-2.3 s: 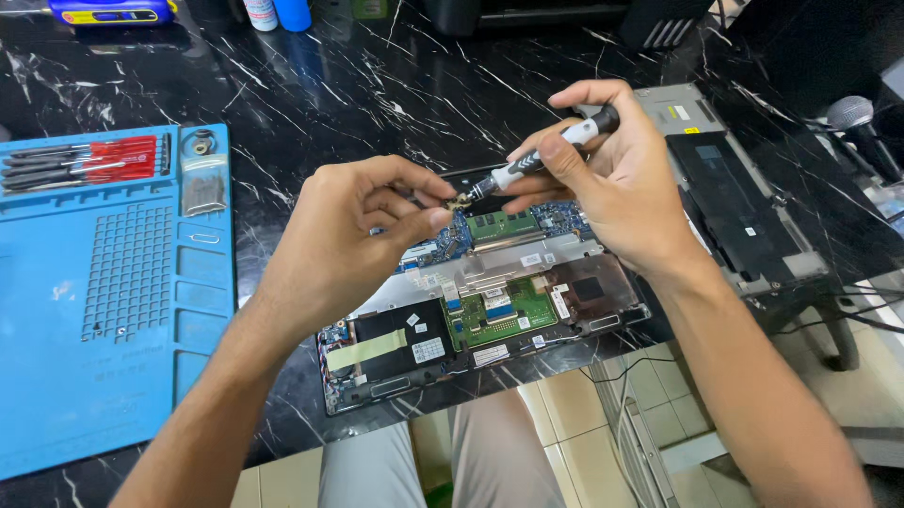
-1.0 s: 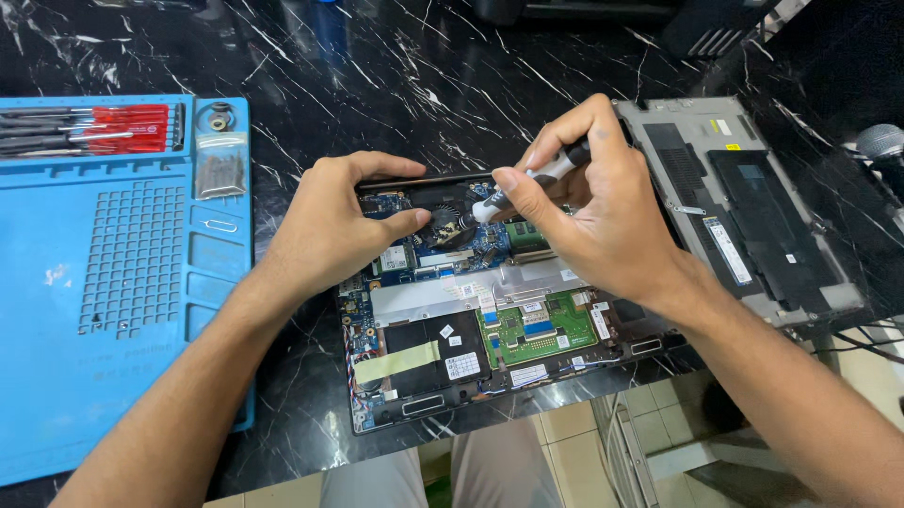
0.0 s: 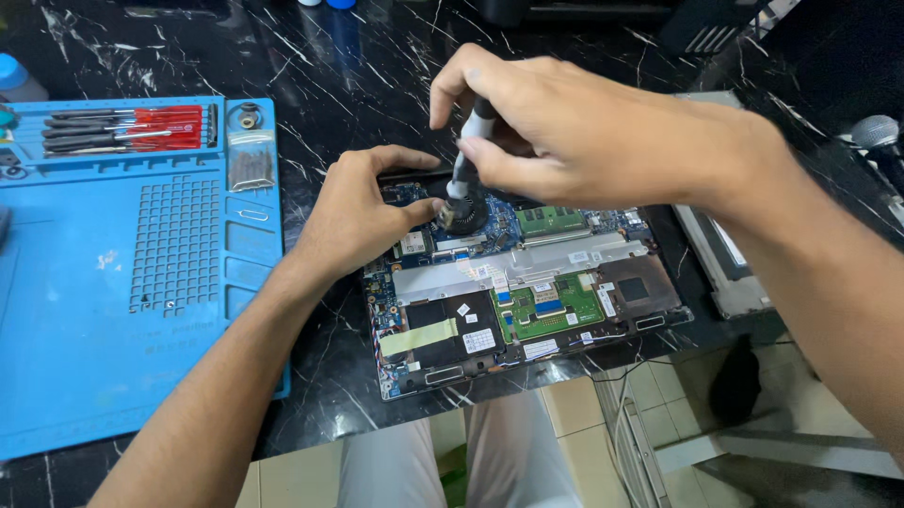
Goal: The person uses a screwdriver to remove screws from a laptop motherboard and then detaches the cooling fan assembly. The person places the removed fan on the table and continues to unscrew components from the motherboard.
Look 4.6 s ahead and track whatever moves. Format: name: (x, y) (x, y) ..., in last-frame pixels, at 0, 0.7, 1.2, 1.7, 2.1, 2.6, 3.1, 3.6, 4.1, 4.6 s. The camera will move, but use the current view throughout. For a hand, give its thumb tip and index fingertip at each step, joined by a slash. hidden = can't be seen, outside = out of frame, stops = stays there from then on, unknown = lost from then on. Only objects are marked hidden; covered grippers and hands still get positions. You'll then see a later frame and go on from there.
black and white precision screwdriver: (468, 158) (471, 169) (469, 169) (473, 171) (489, 171) (630, 197) (613, 199) (596, 197) (563, 205) (608, 180)
left hand: (440, 205)/(440, 165) (441, 206)/(437, 163) (440, 204)/(440, 164) (441, 206)/(441, 165) (446, 203)/(441, 161) (476, 160)/(500, 154) (519, 188)/(514, 175) (491, 166)/(490, 178) (505, 184)/(502, 184) (523, 197)/(531, 188)
right hand: (468, 151)/(448, 132) (436, 163)/(475, 131) (466, 168)/(463, 127) (494, 188)/(470, 142) (470, 180)/(487, 134) (693, 188)/(691, 195) (673, 194)/(664, 199) (649, 192)/(657, 225) (619, 200)/(632, 236) (617, 172)/(634, 163)

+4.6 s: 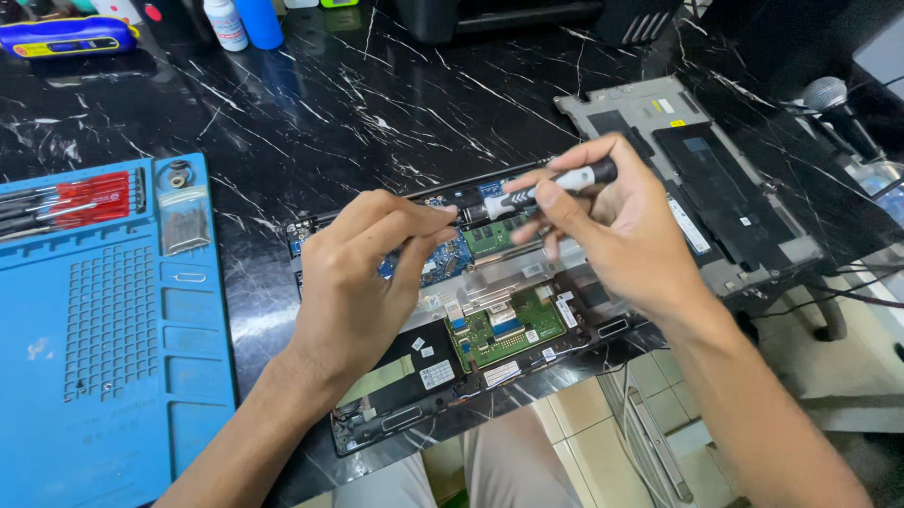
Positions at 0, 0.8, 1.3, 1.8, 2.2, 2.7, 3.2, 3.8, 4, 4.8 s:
black and white precision screwdriver: (534, 196) (542, 146) (530, 143) (473, 134) (519, 139) (521, 137) (517, 136) (483, 141) (475, 141) (484, 131)
left hand: (447, 227)/(452, 219) (419, 199)/(422, 173) (423, 204)/(423, 184) (422, 205)/(429, 184) (435, 210)/(423, 184) (435, 210)/(422, 187) (436, 210)/(424, 187) (436, 210)/(425, 189) (435, 210)/(427, 188) (404, 191)/(424, 183)
right hand: (539, 189)/(558, 175) (539, 134)/(566, 111) (515, 140)/(540, 115) (440, 142)/(465, 113) (494, 129)/(524, 118) (497, 127)/(525, 117) (491, 127)/(522, 116) (452, 155)/(477, 130) (446, 167)/(468, 137) (486, 116)/(472, 119)

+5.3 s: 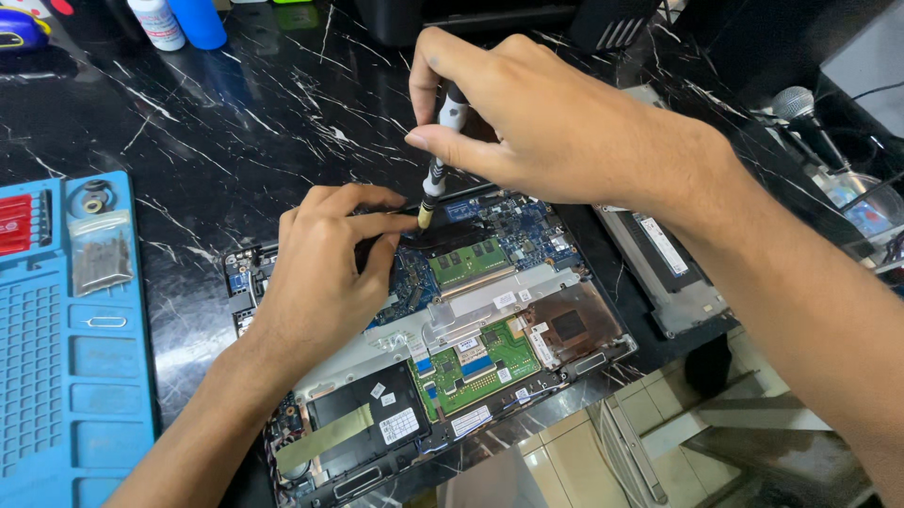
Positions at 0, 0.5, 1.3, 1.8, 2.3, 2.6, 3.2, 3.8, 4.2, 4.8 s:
black and white precision screwdriver: (442, 150) (432, 157) (446, 153) (438, 157) (437, 160) (438, 162) (467, 166) (556, 182) (548, 207) (541, 211)
left hand: (392, 234)/(421, 225) (348, 229)/(396, 222) (377, 227)/(377, 207) (381, 227)/(378, 206) (378, 226)/(376, 209) (381, 226)/(377, 210) (379, 227)/(377, 211) (409, 235)/(416, 206) (428, 229)/(429, 221) (414, 215)/(414, 218)
right hand: (413, 144)/(432, 122) (423, 149)/(409, 135) (396, 141)/(444, 131) (452, 191)/(431, 127) (466, 174)/(424, 141) (473, 182)/(431, 131) (484, 185)/(467, 142) (583, 166)/(605, 160) (586, 190)/(599, 188) (585, 188)/(600, 215)

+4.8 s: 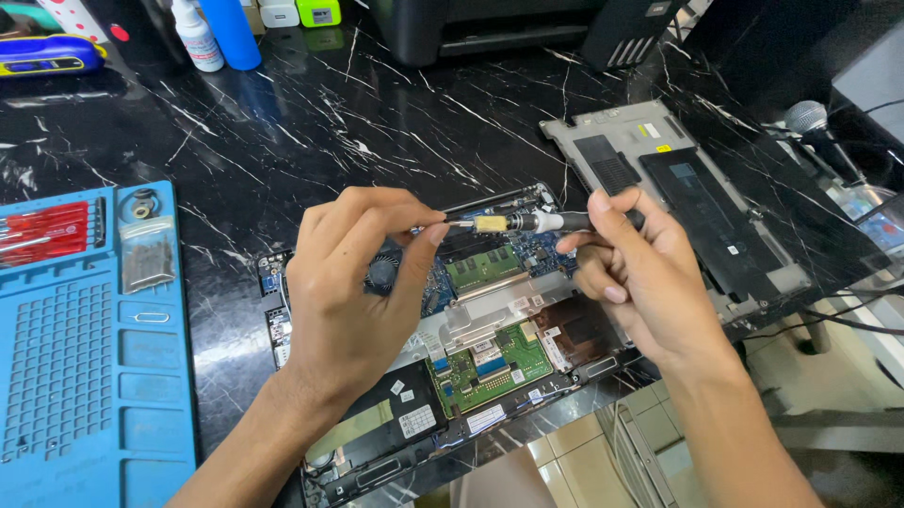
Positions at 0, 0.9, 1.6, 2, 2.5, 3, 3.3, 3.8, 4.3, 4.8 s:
black and white precision screwdriver: (554, 222) (546, 229) (575, 248) (589, 266) (582, 262) (586, 146) (596, 148) (582, 160) (547, 160) (536, 161)
left hand: (436, 224)/(436, 226) (467, 242)/(467, 217) (507, 280)/(500, 253) (532, 308)/(511, 283) (527, 297)/(520, 267) (510, 217)/(504, 157) (471, 244)/(482, 224) (469, 248)/(477, 235) (516, 211)/(524, 168) (567, 182)/(516, 185)
right hand: (595, 200)/(610, 226) (587, 203)/(603, 235) (618, 208)/(633, 245) (638, 211)/(632, 249) (624, 203)/(628, 247) (593, 127)/(610, 92) (591, 135)/(621, 78) (571, 150)/(598, 94) (518, 148)/(514, 135) (545, 120)/(486, 97)

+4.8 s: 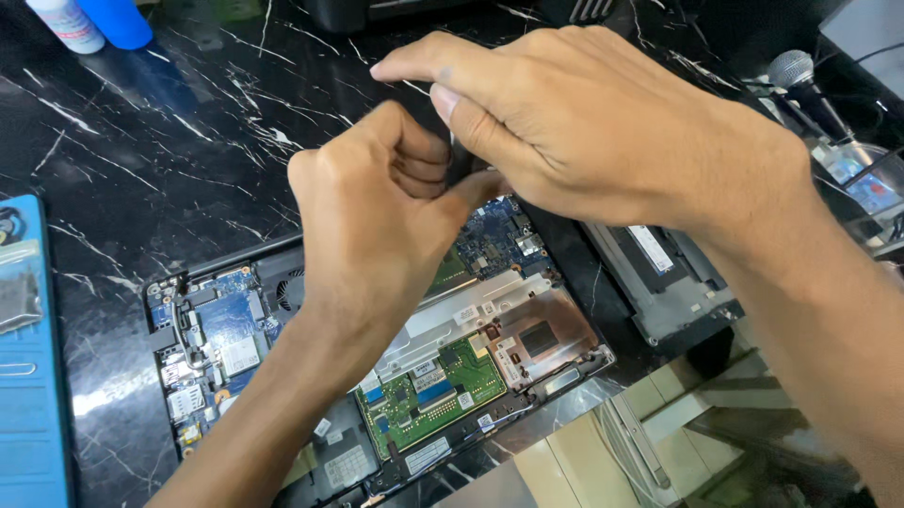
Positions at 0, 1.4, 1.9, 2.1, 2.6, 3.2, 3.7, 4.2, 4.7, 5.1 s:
black and white precision screwdriver: (460, 152) (464, 153) (461, 179) (466, 165) (586, 155) (588, 193) (577, 201) (566, 191) (535, 136) (519, 143)
left hand: (507, 174)/(439, 183) (516, 195)/(467, 193) (480, 186)/(489, 154) (503, 187)/(442, 171) (385, 227)/(399, 181) (436, 222)/(438, 215) (435, 219)/(440, 218) (437, 229)/(448, 226) (413, 228)/(419, 185) (412, 256)/(389, 192)
right hand: (459, 100)/(387, 70) (457, 93)/(400, 44) (442, 116)/(381, 49) (463, 100)/(402, 42) (593, 144)/(626, 120) (627, 176)/(642, 173) (589, 205)/(620, 183) (574, 183)/(613, 153) (542, 118)/(571, 42) (518, 124)/(541, 68)

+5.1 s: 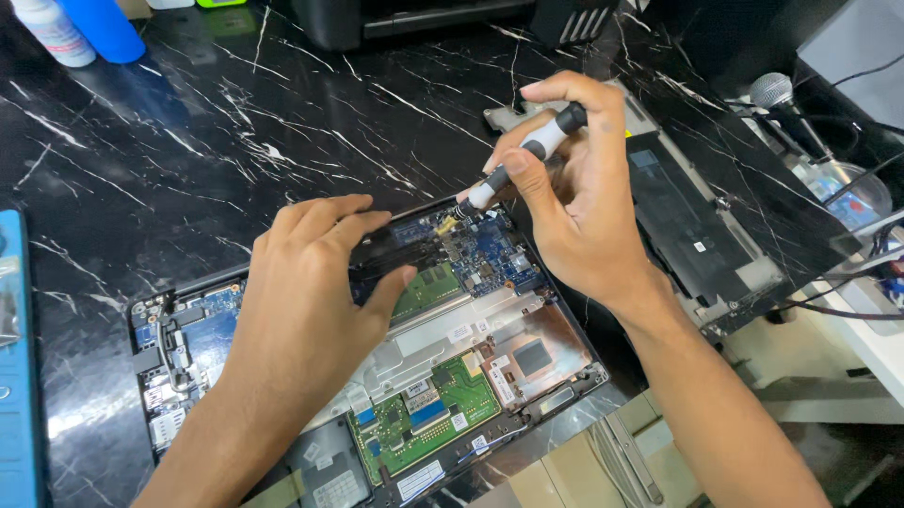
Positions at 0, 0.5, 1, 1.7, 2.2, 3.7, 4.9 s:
black and white precision screwdriver: (511, 168) (514, 166) (454, 158) (443, 140) (450, 156) (459, 145) (555, 171)
left hand: (405, 276)/(382, 213) (407, 278)/(365, 205) (408, 278)/(378, 218) (456, 159)/(480, 183) (480, 173)/(442, 177) (451, 182)/(443, 137) (372, 212)/(371, 211)
right hand: (510, 150)/(532, 97) (507, 155)/(528, 98) (427, 152)/(436, 113) (405, 96)/(426, 106) (442, 86)/(405, 53) (444, 140)/(405, 41) (600, 164)/(634, 143)

